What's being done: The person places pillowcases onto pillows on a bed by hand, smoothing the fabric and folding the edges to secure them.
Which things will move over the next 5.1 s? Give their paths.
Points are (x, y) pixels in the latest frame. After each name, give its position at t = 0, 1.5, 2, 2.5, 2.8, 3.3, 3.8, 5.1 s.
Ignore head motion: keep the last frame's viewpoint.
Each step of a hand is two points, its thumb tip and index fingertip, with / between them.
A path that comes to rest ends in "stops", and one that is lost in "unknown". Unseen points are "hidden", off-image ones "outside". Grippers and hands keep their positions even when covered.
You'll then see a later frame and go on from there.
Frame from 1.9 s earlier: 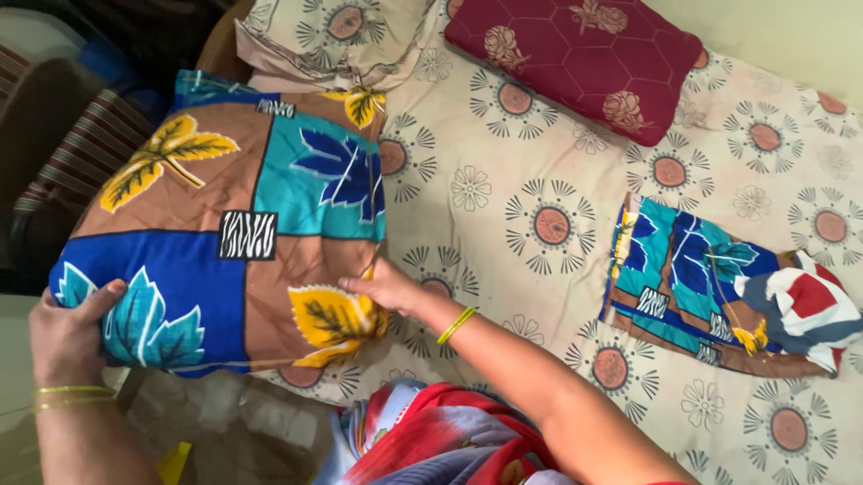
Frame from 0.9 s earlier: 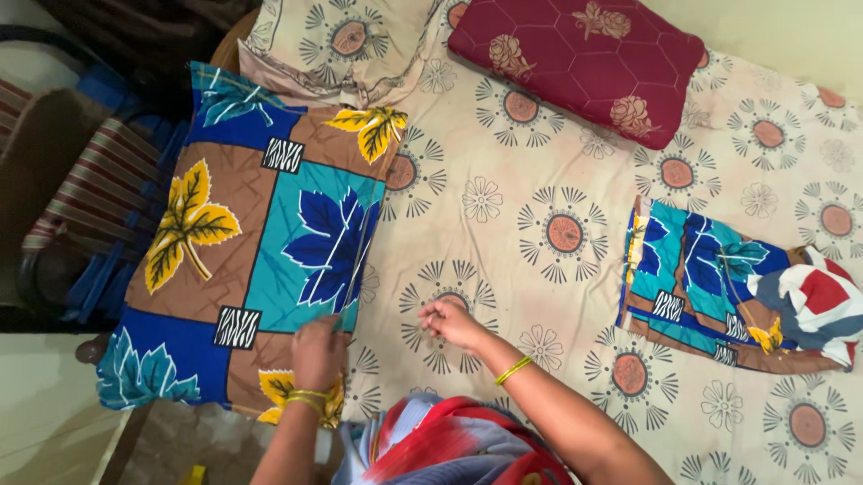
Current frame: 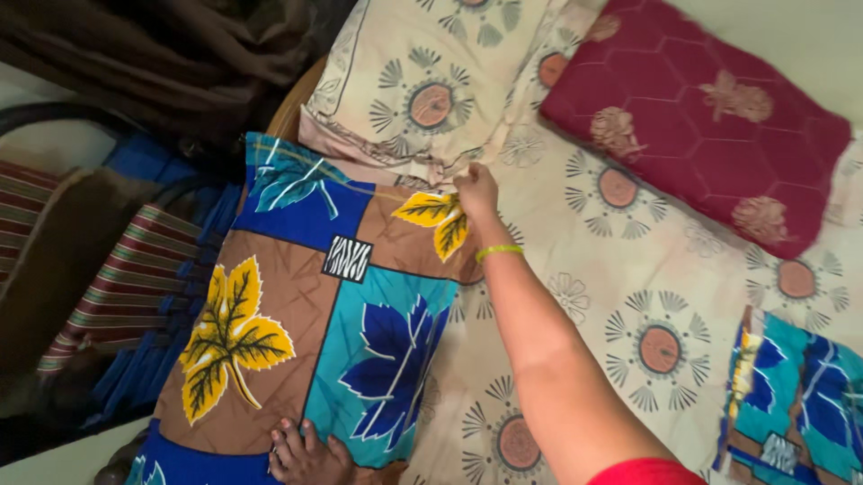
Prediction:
beige floral pillowcase: (431, 84) (543, 417) outside outside outside outside hidden outside
left hand: (327, 435)/(304, 420) (326, 428)/(303, 410) (383, 455)/(359, 440) outside outside outside outside (490, 429)/(532, 420)
right hand: (457, 179)/(471, 167) (652, 413)/(623, 385) outside outside outside outside outside outside

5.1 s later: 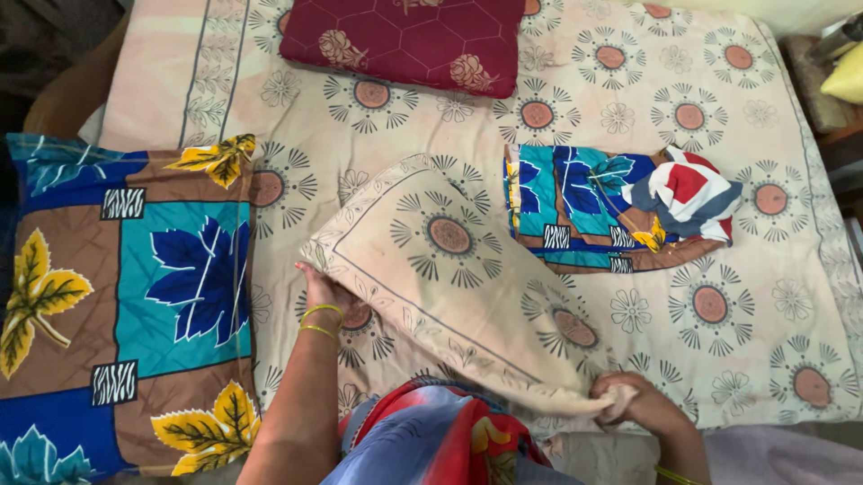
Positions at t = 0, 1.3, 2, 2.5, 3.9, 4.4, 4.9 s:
beige floral pillowcase: (465, 283) (450, 241) (397, 275) (367, 263) (367, 270) (341, 310) (332, 242)
plain cream pillow: hidden hidden hidden hidden hidden (391, 258) (382, 233)
left hand: (300, 261)/(344, 253) (406, 251)/(399, 223) (352, 229)/(328, 170) (320, 227)/(292, 198) (305, 241)/(304, 219) (292, 303)/(276, 270) (349, 325)/(312, 271)
right hand: (606, 411)/(595, 401) (455, 313)/(491, 260) (442, 222)/(425, 202) (394, 238)/(379, 225) (364, 265)/(375, 251) (453, 170)/(471, 162) (422, 218)/(417, 186)

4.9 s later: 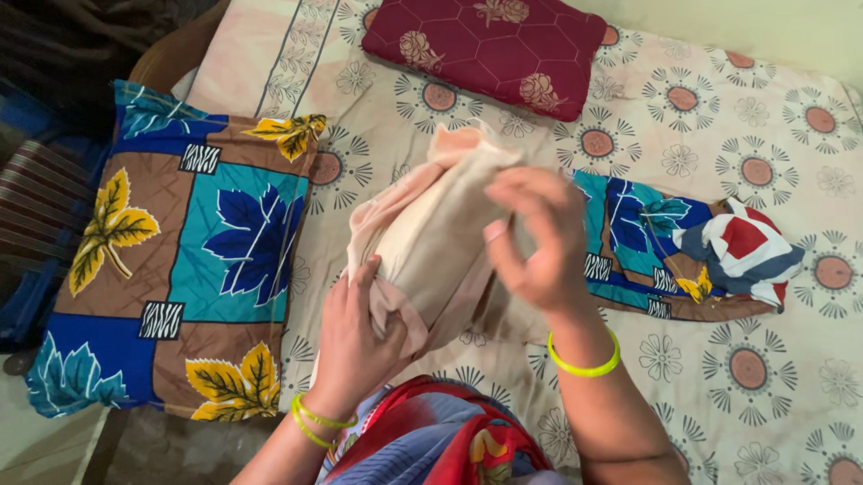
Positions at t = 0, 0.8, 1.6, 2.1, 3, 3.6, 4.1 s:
beige floral pillowcase: (398, 236) (397, 221) (422, 221) (405, 204) (511, 258) (504, 282) (506, 284)
plain cream pillow: (442, 236) (445, 233) (483, 219) (456, 216) (411, 234) (287, 307) (305, 293)
left hand: (394, 318)/(372, 259) (379, 323)/(380, 305) (395, 348)/(396, 310) (440, 320)/(386, 283) (373, 273)/(392, 293) (236, 286)/(255, 283) (175, 282)/(204, 240)
right hand: (489, 228)/(493, 196) (412, 268)/(418, 255) (516, 166)/(531, 167) (482, 217)/(480, 205) (503, 336)/(504, 325) (558, 353)/(557, 342) (515, 307)/(505, 302)

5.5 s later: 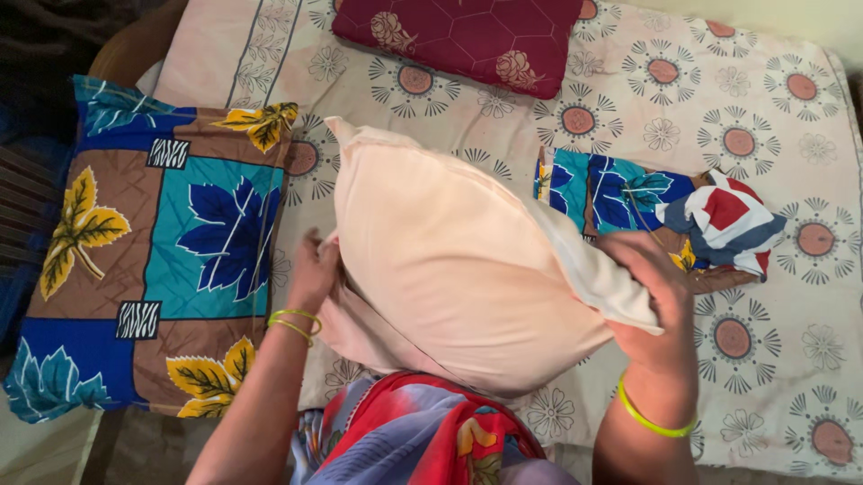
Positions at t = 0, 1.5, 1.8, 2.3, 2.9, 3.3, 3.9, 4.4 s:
beige floral pillowcase: (357, 330) (387, 328) (349, 279) (343, 302) (346, 299) (371, 298) (290, 277) (174, 285)
plain cream pillow: (465, 263) (525, 272) (517, 198) (493, 196) (553, 191) (619, 160) (625, 117) (447, 209)
left hand: (337, 239)/(324, 231) (364, 261)/(367, 261) (296, 220)/(305, 216) (283, 254)/(284, 260) (319, 247)/(325, 241) (272, 322)/(279, 324) (118, 272)/(144, 257) outside/(38, 244)
right hand: (588, 290)/(600, 246) (532, 166)/(547, 164) (588, 126)/(605, 123) (599, 90)/(614, 85) (728, 98)/(727, 108) (813, 52)/(796, 80) outside/(757, 23) (410, 205)/(408, 206)

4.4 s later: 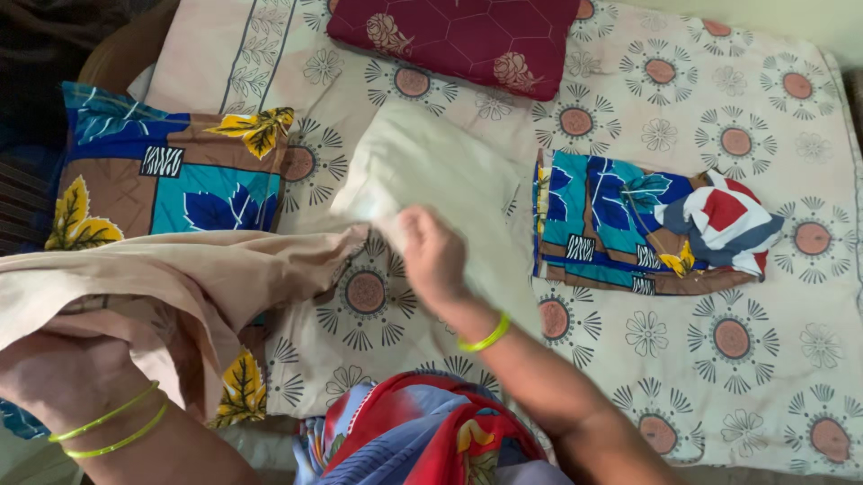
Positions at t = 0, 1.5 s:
beige floral pillowcase: (169, 296) (487, 325)
plain cream pillow: (445, 216) (408, 234)
left hand: outside/(27, 260) (380, 295)/(369, 277)
right hand: (409, 213)/(406, 214) (552, 347)/(541, 330)

